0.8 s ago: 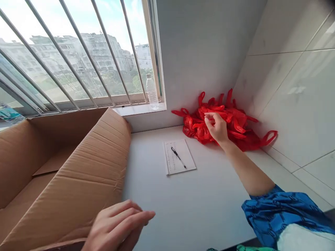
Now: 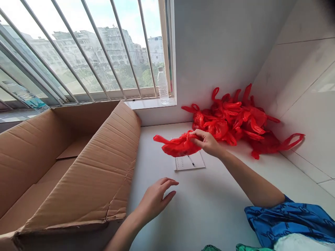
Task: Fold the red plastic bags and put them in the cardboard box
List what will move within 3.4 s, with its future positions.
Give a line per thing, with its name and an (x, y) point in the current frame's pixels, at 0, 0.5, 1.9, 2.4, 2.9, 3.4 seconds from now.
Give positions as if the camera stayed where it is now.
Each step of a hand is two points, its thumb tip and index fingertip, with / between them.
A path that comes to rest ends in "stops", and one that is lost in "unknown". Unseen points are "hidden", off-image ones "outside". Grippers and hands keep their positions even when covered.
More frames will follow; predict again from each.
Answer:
red plastic bag: (181, 145) (181, 181) (181, 179) (185, 180) stops
left hand: (174, 192)/(178, 186) (178, 195)/(183, 183) (171, 171)/(172, 166) (186, 192)/(184, 171) (184, 194)/(184, 173) (183, 195)/(184, 173)
right hand: (191, 140)/(187, 139) (191, 165)/(186, 154) (199, 177)/(202, 179) (186, 191)/(183, 170) unknown

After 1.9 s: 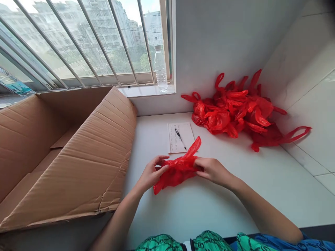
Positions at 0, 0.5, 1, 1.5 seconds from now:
left hand: (167, 163)/(168, 158) (182, 182)/(181, 163) (180, 185)/(181, 165) (179, 185)/(181, 165)
right hand: (196, 170)/(199, 172) (182, 182)/(180, 162) unknown

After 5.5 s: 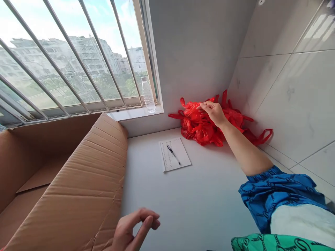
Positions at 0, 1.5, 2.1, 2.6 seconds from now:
red plastic bag: (198, 112) (182, 182) (178, 185) (178, 185)
left hand: (154, 211)/(159, 216) (180, 191)/(180, 174) (182, 198)/(176, 175) (184, 198)/(175, 175)
right hand: (202, 105)/(198, 110) (189, 184)/(185, 175) (183, 195)/(178, 175) (184, 194)/(178, 175)

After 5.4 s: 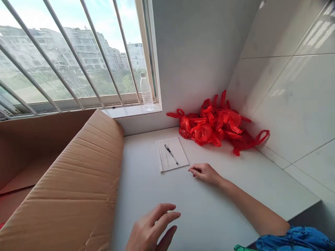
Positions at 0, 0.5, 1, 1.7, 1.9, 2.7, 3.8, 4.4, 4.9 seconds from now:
red plastic bag: (202, 133) (202, 133) (203, 131) (172, 188) (175, 188) (175, 189) (176, 192) stops
red plastic bag: hidden (208, 111) (209, 109) (185, 155) (186, 153) (220, 150) stops
left hand: (172, 230)/(181, 220) (172, 207)/(177, 209) (173, 211)/(178, 212) (160, 188)/(154, 176) (166, 195)/(163, 179) (159, 189)/(162, 189) (176, 197)/(175, 178) (176, 200)/(173, 179) (176, 200)/(172, 179)
right hand: (191, 169)/(190, 173) (203, 110)/(202, 108) (204, 105)/(207, 103) (191, 159)/(189, 158) (194, 156)/(192, 147) (210, 158)/(209, 158) (179, 198)/(174, 176) (179, 202)/(175, 177) (178, 201)/(174, 178)

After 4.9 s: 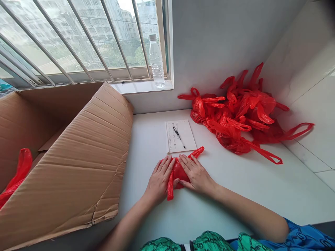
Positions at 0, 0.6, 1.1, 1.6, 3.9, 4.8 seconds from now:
red plastic bag: (178, 172) (178, 172) (176, 178) (186, 180) hidden (23, 166)
red plastic bag: (233, 139) (233, 139) (233, 139) (233, 139) (233, 136) (176, 160)
left hand: (178, 179)/(176, 160) (178, 180)/(176, 160) (168, 172)/(168, 155) (184, 172)/(180, 162) (163, 213)/(177, 217) (173, 158)/(175, 147)
right hand: (180, 180)/(178, 159) (180, 180)/(178, 159) (185, 179)/(182, 157) (199, 164)/(193, 164) (232, 140)/(239, 135) (184, 161)/(182, 149)

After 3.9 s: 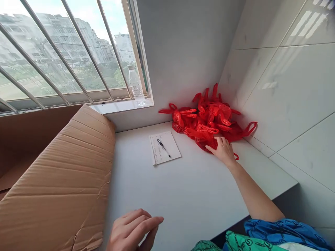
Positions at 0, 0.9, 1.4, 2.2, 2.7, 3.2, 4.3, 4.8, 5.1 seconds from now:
red plastic bag: (208, 141) (164, 170) (164, 174) (166, 177) stops
left hand: (153, 225)/(166, 222) (160, 170)/(161, 158) (166, 174)/(167, 163) (166, 175)/(168, 166) stops
right hand: (209, 144)/(214, 139) (171, 170)/(168, 159) (170, 178)/(164, 169) (168, 176)/(164, 165) stops

